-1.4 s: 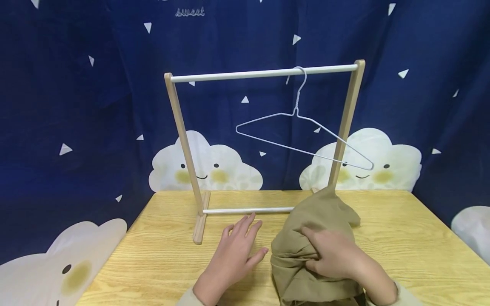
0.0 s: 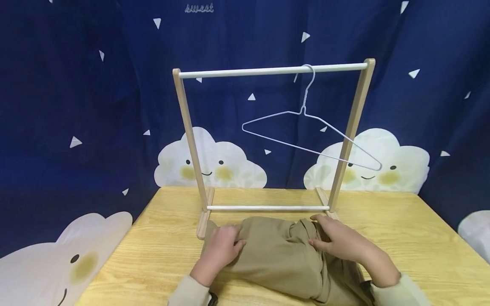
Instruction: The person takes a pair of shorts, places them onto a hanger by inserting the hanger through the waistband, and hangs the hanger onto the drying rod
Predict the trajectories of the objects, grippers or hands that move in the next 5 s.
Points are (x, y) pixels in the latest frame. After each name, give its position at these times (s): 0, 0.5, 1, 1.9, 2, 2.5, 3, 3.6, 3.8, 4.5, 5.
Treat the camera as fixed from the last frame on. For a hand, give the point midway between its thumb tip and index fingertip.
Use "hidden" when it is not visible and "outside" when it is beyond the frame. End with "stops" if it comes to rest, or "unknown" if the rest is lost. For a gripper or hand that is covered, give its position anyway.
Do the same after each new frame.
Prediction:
khaki shorts: (283, 257) (284, 256) (279, 249) (288, 236) (288, 236) (281, 242) (281, 248) (286, 249) (288, 249) (290, 249) (286, 254)
left hand: (247, 237) (260, 223) (260, 221) (258, 239) (255, 238) (255, 218) (263, 226) (280, 238) (281, 247) (266, 234) (275, 278)
right hand: (310, 229) (309, 228) (293, 262) (311, 214) (311, 213) (306, 217) (287, 248) (293, 229) (292, 229) (304, 266) (303, 257)

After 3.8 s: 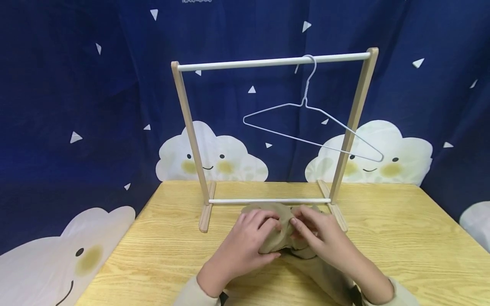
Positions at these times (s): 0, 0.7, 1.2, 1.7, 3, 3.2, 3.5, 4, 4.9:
khaki shorts: (289, 242) (291, 242) (287, 247) (289, 239) (278, 248) (281, 247) (292, 239) (284, 229) (294, 247)
left hand: (282, 240) (267, 228) (277, 271) (270, 270) (265, 252) (269, 242) (268, 226) (263, 214) (277, 284)
right hand: (293, 223) (305, 259) (304, 250) (303, 238) (307, 230) (315, 220) (331, 195) (334, 184) (308, 248)

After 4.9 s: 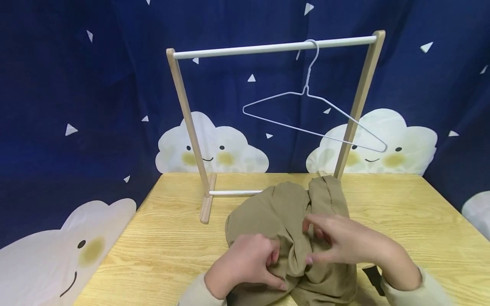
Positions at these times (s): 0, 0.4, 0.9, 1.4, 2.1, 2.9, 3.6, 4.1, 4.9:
khaki shorts: (295, 240) (294, 242) (297, 238) (300, 236) (298, 239) (295, 228) (297, 217) (282, 224) (282, 230)
left hand: (278, 276) (254, 273) (264, 219) (257, 205) (286, 229) (272, 214) (267, 209) (257, 230) (269, 229)
right hand: (309, 241) (318, 237) (302, 231) (309, 216) (296, 214) (313, 231) (323, 198) (290, 238) (309, 239)

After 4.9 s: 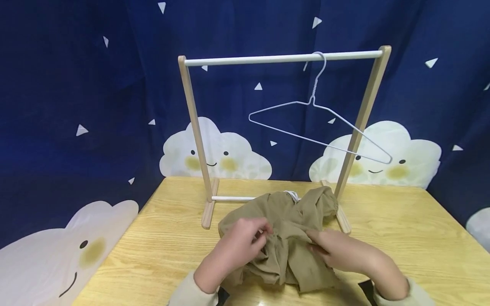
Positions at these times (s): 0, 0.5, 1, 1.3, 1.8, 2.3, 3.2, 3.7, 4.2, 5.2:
khaki shorts: (285, 238) (278, 231) (277, 231) (278, 231) (289, 236) (284, 233) (278, 242) (273, 243) (272, 240) (278, 237)
left hand: (271, 236) (291, 251) (283, 227) (291, 227) (299, 254) (299, 232) (280, 220) (280, 221) (286, 242) (271, 224)
right hand: (312, 248) (297, 235) (288, 236) (299, 225) (351, 180) (341, 190) (306, 218) (312, 205) (315, 222) (336, 195)

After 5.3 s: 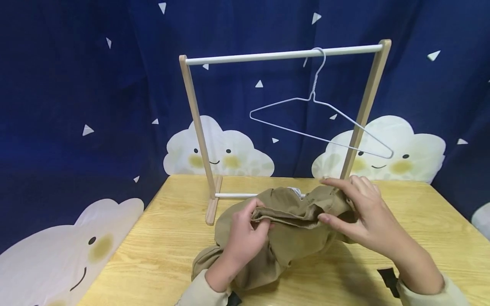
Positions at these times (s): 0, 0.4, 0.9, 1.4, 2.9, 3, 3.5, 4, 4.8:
khaki shorts: (279, 231) (281, 231) (277, 232) (273, 230) (275, 224) (275, 224) (276, 224) (272, 224) (276, 222)
left hand: (271, 217) (275, 218) (282, 221) (296, 248) (278, 233) (278, 233) (278, 225) (293, 260) (269, 224)
right hand: (325, 199) (331, 205) (304, 216) (310, 220) (321, 205) (322, 207) (298, 225) (306, 212) (297, 228)

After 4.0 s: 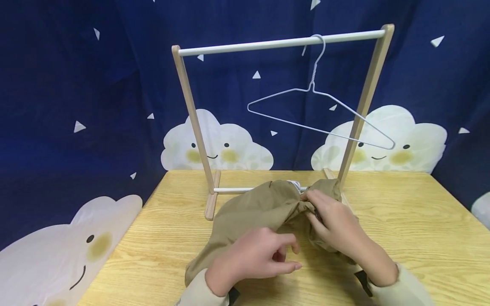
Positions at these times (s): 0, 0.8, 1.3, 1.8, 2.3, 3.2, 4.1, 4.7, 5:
khaki shorts: (272, 219) (276, 217) (280, 216) (279, 219) (279, 221) (279, 225) (283, 231) (287, 231) (293, 224)
left hand: (294, 255) (268, 219) (261, 206) (272, 211) (277, 223) (282, 222) (282, 217) (293, 224) (285, 220)
right hand: (306, 206) (297, 223) (315, 202) (307, 209) (304, 216) (291, 223) (292, 221) (304, 211) (316, 198)

